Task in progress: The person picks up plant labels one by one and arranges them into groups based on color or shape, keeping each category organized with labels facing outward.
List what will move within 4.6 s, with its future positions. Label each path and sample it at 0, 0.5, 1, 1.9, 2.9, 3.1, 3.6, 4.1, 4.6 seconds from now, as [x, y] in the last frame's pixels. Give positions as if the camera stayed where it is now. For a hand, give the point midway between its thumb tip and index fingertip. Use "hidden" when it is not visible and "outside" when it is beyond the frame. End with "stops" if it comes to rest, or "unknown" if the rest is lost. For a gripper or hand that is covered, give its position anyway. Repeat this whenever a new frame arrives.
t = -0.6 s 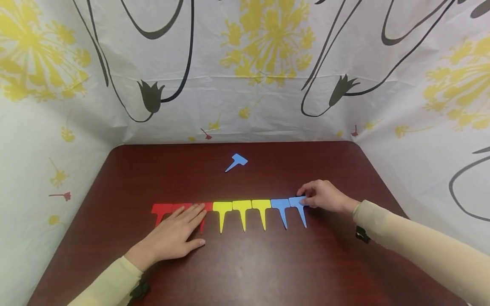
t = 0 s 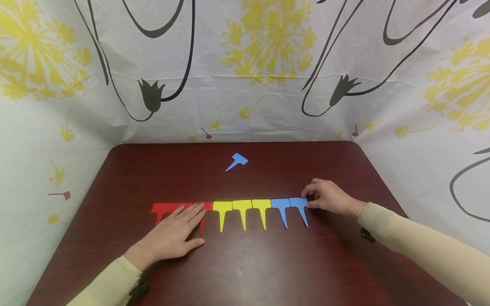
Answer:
blue T-shaped plant label: [237, 161] [237, 161] [237, 161] [237, 161] hidden hidden hidden [240, 156] [256, 154]
right hand: [308, 203] [307, 200] [286, 183] [239, 170] [231, 170] [231, 170] [235, 161] [245, 156] [263, 156]

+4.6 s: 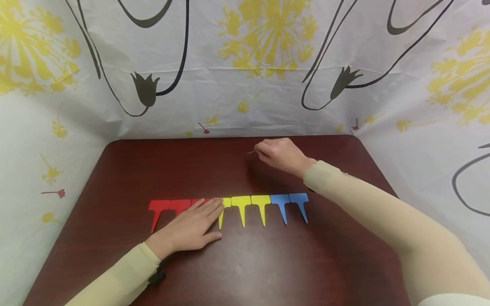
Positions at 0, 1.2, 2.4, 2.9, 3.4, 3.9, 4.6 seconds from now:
blue T-shaped plant label: [255, 150] [292, 171] [319, 190] [321, 195] [321, 199] stops
right hand: [262, 152] [301, 173] [334, 195] [336, 211] [335, 218] [334, 220] [331, 215]

